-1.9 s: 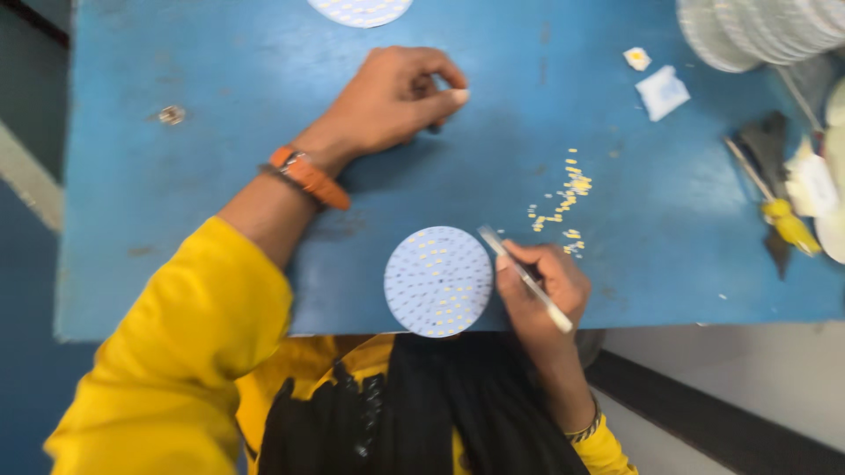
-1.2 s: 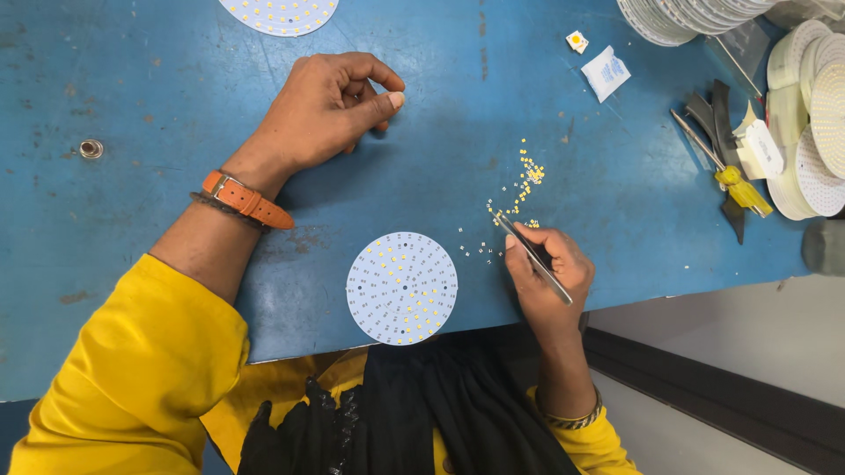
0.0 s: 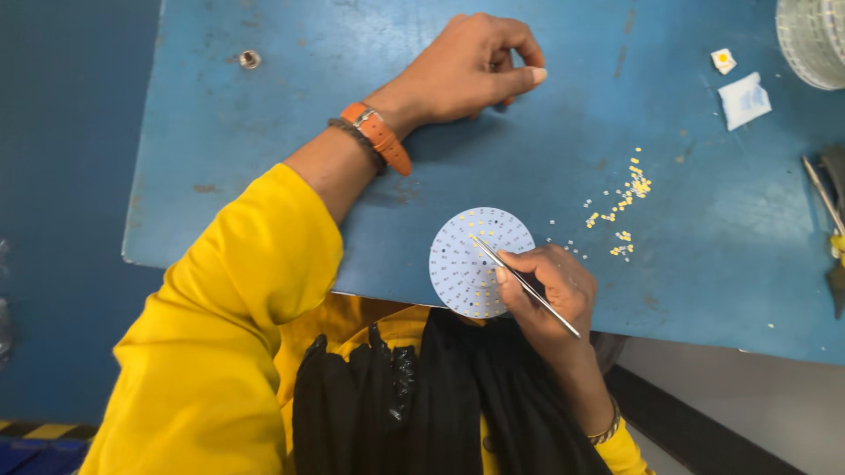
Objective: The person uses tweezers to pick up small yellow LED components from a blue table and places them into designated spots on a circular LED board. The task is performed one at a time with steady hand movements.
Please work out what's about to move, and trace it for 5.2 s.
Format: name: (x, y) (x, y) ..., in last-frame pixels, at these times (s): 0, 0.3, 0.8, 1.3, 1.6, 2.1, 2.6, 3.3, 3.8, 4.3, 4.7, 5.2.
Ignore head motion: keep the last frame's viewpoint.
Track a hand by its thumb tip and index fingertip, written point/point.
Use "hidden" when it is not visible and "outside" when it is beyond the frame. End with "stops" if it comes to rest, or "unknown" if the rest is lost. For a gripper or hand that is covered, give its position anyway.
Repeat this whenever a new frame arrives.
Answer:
metal tweezers: (526, 286) (512, 281) (530, 294) (516, 291) (523, 299) (610, 299) (609, 289) (510, 270) (629, 284) (610, 285) (650, 291) (563, 296)
left hand: (538, 76)/(532, 71) (542, 77)/(536, 72) (543, 77)/(536, 73) (543, 75)/(536, 72) (540, 76)/(533, 73) (517, 82)/(514, 74) (520, 81)/(516, 75) (548, 76)/(541, 68) (526, 83)/(523, 78) (513, 84)/(513, 76) (516, 84)/(516, 76) (548, 73)/(542, 67)
right hand: (501, 271)/(510, 259) (484, 264)/(496, 252) (503, 271)/(514, 258) (489, 271)/(501, 259) (503, 276)/(515, 262) (590, 274)/(603, 264) (587, 265)/(599, 254) (479, 254)/(490, 239) (603, 255)/(610, 247) (589, 262)/(606, 251) (659, 289)/(639, 288) (537, 280)/(543, 270)

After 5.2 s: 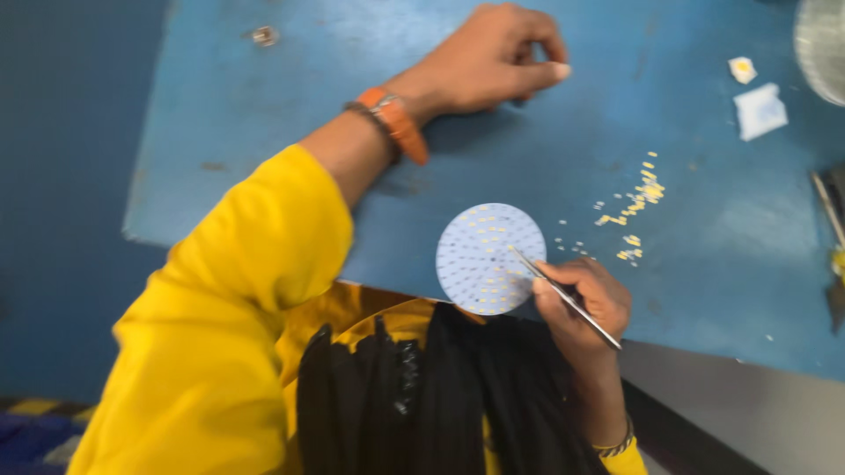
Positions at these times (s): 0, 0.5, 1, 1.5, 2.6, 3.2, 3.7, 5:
metal tweezers: (566, 298) (528, 272) (647, 290) (624, 283) (537, 285) (620, 281) (564, 287) (643, 293)
left hand: (566, 72)/(560, 65) (573, 68)/(562, 67) (546, 80)/(542, 76) (537, 83)/(534, 77) (567, 74)/(558, 70) (538, 82)/(535, 74) (554, 76)/(548, 71) (532, 80)/(530, 73)
right hand: (541, 281)/(547, 271) (493, 260)/(504, 245) (624, 259)/(631, 252) (603, 260)/(618, 249) (511, 269)/(522, 255) (600, 257)/(615, 248) (543, 266)/(552, 253) (621, 266)/(631, 259)

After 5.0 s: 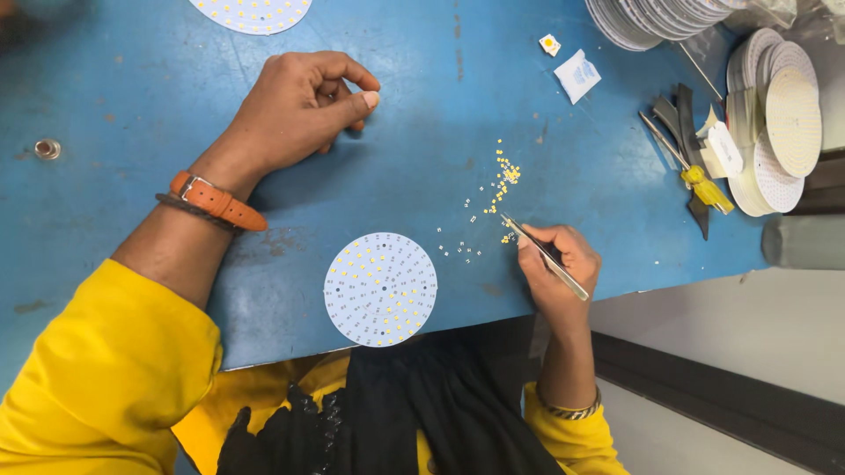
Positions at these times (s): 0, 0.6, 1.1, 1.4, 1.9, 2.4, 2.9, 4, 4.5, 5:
metal tweezers: (545, 257) (540, 251) (479, 285) (446, 288) (453, 288) (516, 258) (479, 262) (480, 267) (477, 279) (447, 278)
left hand: (372, 101)/(372, 94) (372, 101)/(371, 92) (386, 92)/(383, 89) (394, 85)/(391, 85) (395, 86)/(391, 86) (377, 97)/(376, 92) (380, 97)/(377, 91) (385, 95)/(382, 93) (395, 89)/(391, 87) (406, 84)/(400, 83)
right hand: (520, 239)/(526, 230) (515, 235)/(524, 223) (452, 271)/(457, 258) (416, 286)/(417, 269) (428, 282)/(431, 265) (501, 236)/(511, 227) (453, 247)/(464, 233) (452, 257)/(460, 242) (443, 268)/(447, 255) (417, 286)/(414, 266)

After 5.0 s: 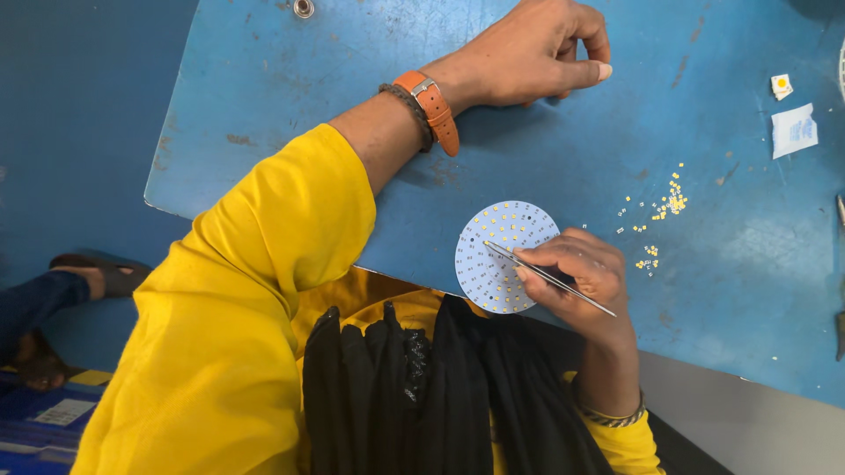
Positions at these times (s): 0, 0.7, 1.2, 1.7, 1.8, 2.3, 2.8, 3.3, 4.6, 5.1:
metal tweezers: (551, 278) (671, 284) (636, 259) (659, 274) (656, 273) (588, 330) (579, 334) (650, 331) (619, 327) (660, 318)
left hand: (602, 73)/(593, 69) (572, 79)/(568, 74) (569, 80)/(565, 74) (578, 77)/(572, 72) (582, 75)/(576, 71) (594, 65)/(560, 79) (588, 69)/(547, 86) (556, 72)/(558, 63) (543, 74)/(544, 67) (564, 74)/(562, 66)
right hand: (516, 272)/(523, 253) (650, 251)/(659, 245) (613, 239)/(630, 225) (676, 276)/(654, 278) (672, 276)/(650, 276) (556, 310)/(565, 299) (549, 315)/(559, 306) (631, 300)/(640, 297) (607, 303)/(614, 298) (675, 328)/(661, 328)

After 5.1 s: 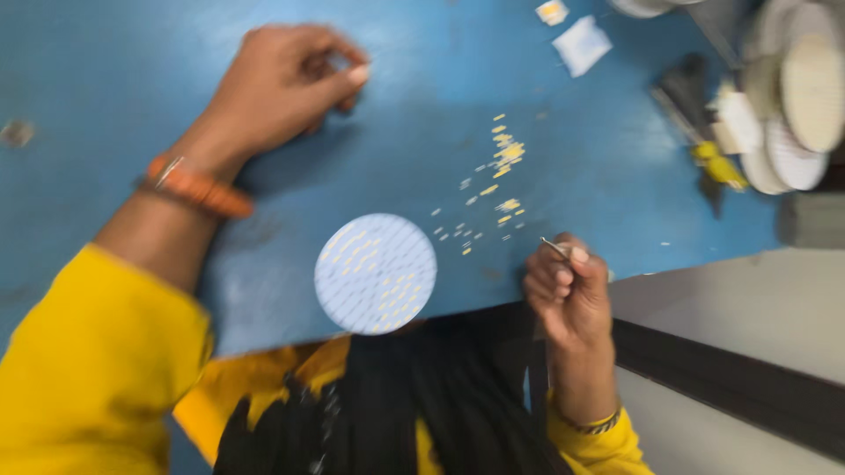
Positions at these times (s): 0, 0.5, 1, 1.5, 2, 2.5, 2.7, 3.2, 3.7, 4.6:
metal tweezers: (560, 252) (511, 302) (502, 308) (524, 291) (517, 293) (486, 338) (483, 337) (534, 276) (543, 268) (545, 273)
left hand: (362, 76)/(363, 68) (380, 64)/(362, 92) (376, 70)/(356, 95) (363, 72)/(359, 70) (361, 70)/(357, 71) (366, 70)/(346, 100) (366, 71)/(346, 100) (355, 76)/(356, 68) (347, 83)/(349, 73) (355, 82)/(355, 72)
right hand: (574, 255)/(564, 261) (478, 294)/(485, 286) (469, 303)/(476, 291) (494, 278)/(504, 267) (488, 281)/(497, 266) (456, 322)/(467, 313) (453, 322)/(463, 311) (508, 262)/(517, 250) (520, 250)/(529, 240) (514, 262)/(518, 248)

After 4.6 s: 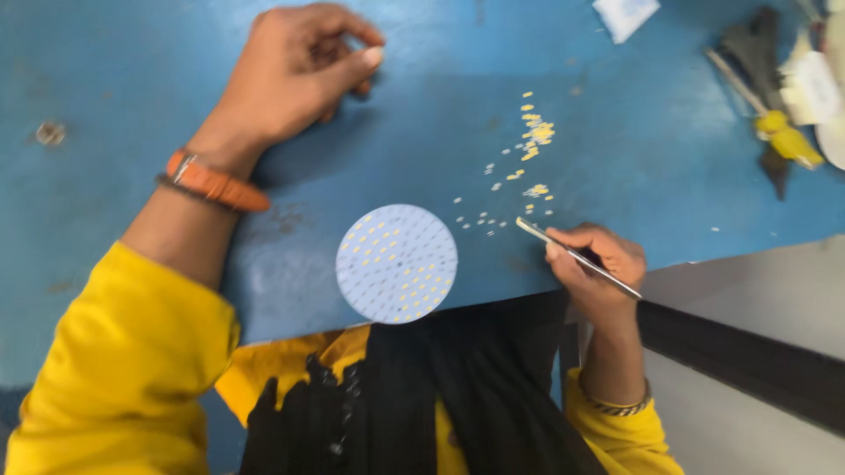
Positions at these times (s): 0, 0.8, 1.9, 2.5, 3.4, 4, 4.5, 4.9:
metal tweezers: (578, 257) (557, 285) (572, 254) (576, 256) (520, 287) (589, 249) stops
left hand: (374, 59)/(375, 49) (382, 53)/(379, 48) (365, 64)/(367, 53) (364, 64)/(367, 53) (379, 57)/(367, 65) (358, 70)/(361, 58) stops
right hand: (544, 245)/(549, 231) (515, 280)/(519, 263) (541, 243)/(550, 229) (544, 246)/(550, 232) (488, 283)/(490, 269) (562, 232)/(573, 221) stops

